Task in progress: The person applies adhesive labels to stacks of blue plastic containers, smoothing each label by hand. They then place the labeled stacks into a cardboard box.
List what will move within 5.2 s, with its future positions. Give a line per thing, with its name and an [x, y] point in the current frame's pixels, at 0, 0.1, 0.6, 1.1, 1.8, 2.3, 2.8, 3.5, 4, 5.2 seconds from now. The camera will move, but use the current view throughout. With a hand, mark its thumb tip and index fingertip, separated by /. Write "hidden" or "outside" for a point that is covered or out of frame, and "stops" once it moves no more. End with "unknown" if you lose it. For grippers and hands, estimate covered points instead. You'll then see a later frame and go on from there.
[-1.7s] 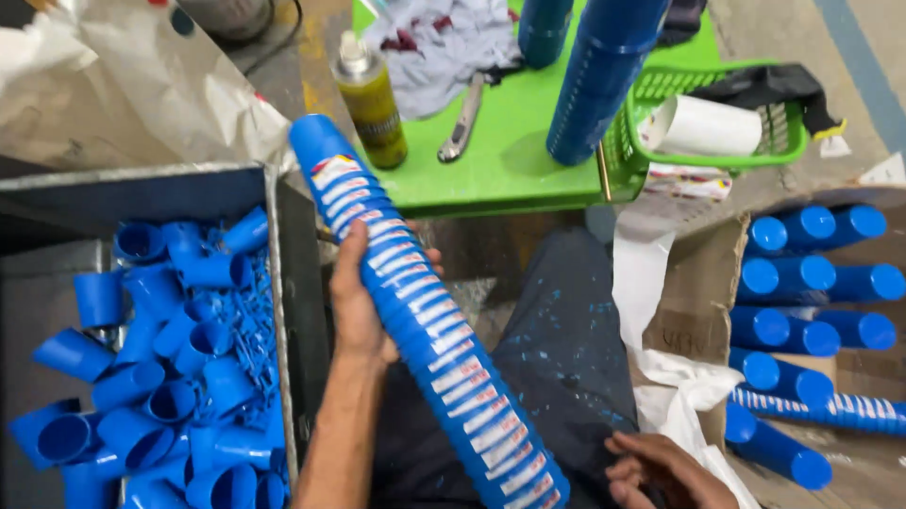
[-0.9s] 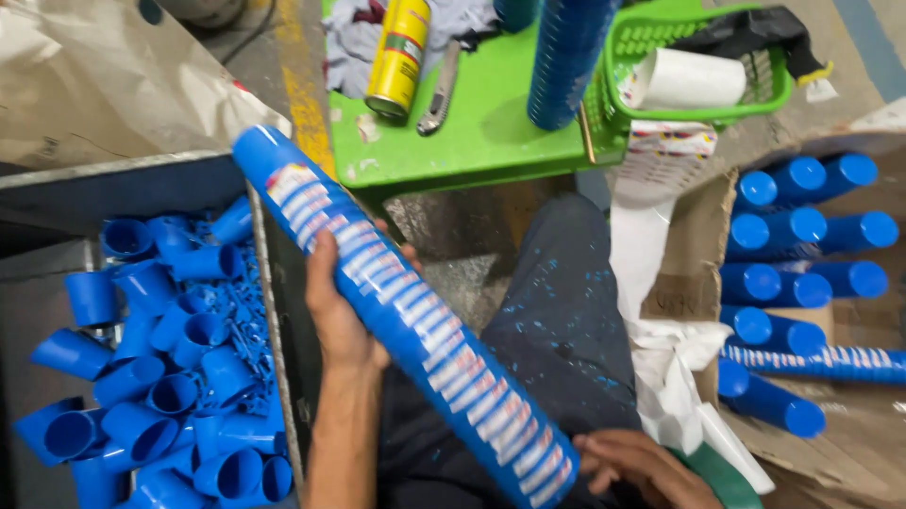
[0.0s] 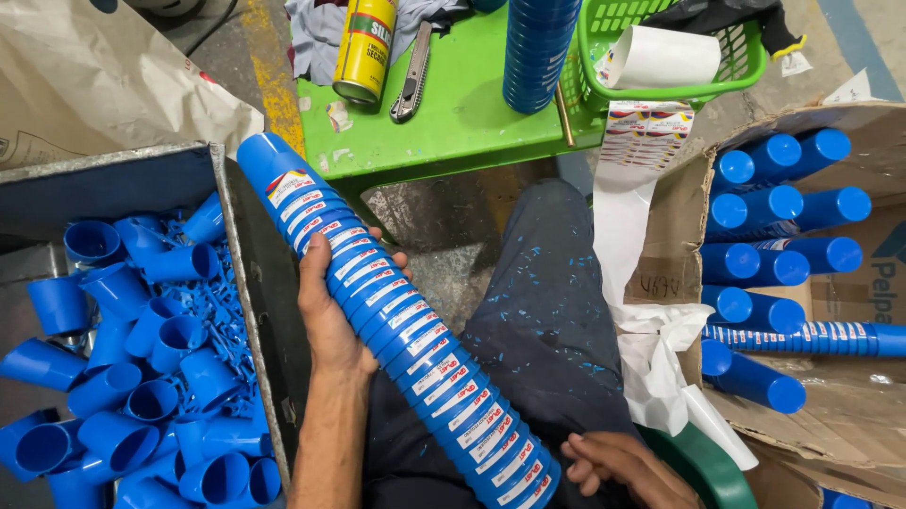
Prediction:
stack of labeled blue plastic cups: [394, 322] [394, 321] [397, 314] [395, 297] [401, 285] [404, 280] [409, 277] [423, 264] [450, 267] [488, 245]
left hand: [323, 238]/[368, 231] [325, 239]/[374, 232] [335, 236]/[383, 231] [347, 232]/[379, 222] [368, 237]/[373, 207] [381, 239]/[373, 203] [394, 246]/[378, 200] [425, 247]/[391, 184] [468, 268]/[424, 193] [472, 274]/[426, 177]
right hand: outside/[569, 444] outside/[566, 444] outside/[550, 478] outside/[542, 464] [528, 490]/[524, 426] [518, 473]/[515, 404] [510, 464]/[509, 397] [516, 439]/[510, 374] [520, 438]/[521, 365] [600, 432]/[580, 300]

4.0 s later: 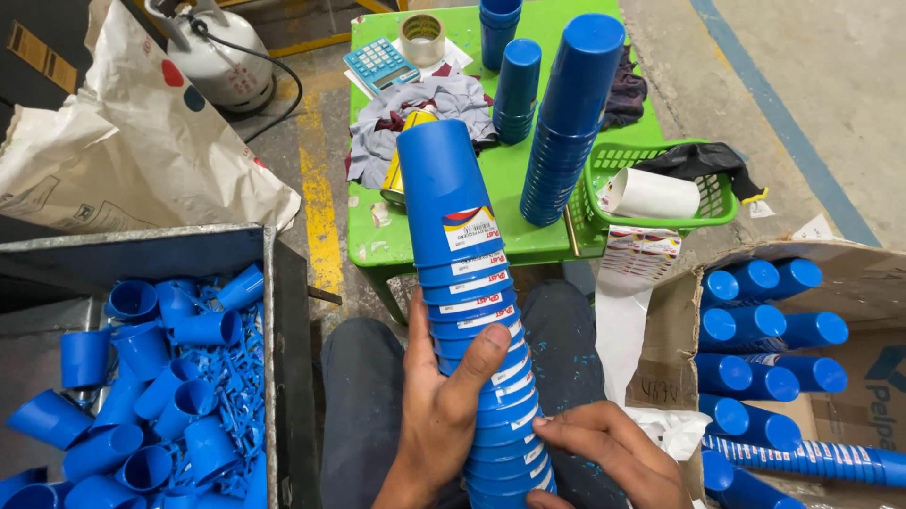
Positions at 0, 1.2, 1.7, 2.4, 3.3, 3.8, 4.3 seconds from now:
stack of labeled blue plastic cups: [477, 332] [511, 316] [525, 318] [536, 324] [549, 336] [608, 313] [714, 344]
left hand: [497, 331]/[460, 271] [502, 334]/[463, 259] [510, 347]/[472, 258] [518, 366]/[485, 266] [534, 377]/[492, 272] [603, 326]/[585, 255] [770, 361]/[725, 325]
right hand: [527, 495]/[531, 424] [599, 485]/[583, 369] [575, 473]/[575, 398] [577, 413]/[598, 371] [585, 412]/[607, 358] [732, 330]/[809, 198] [789, 129]/[844, 93]

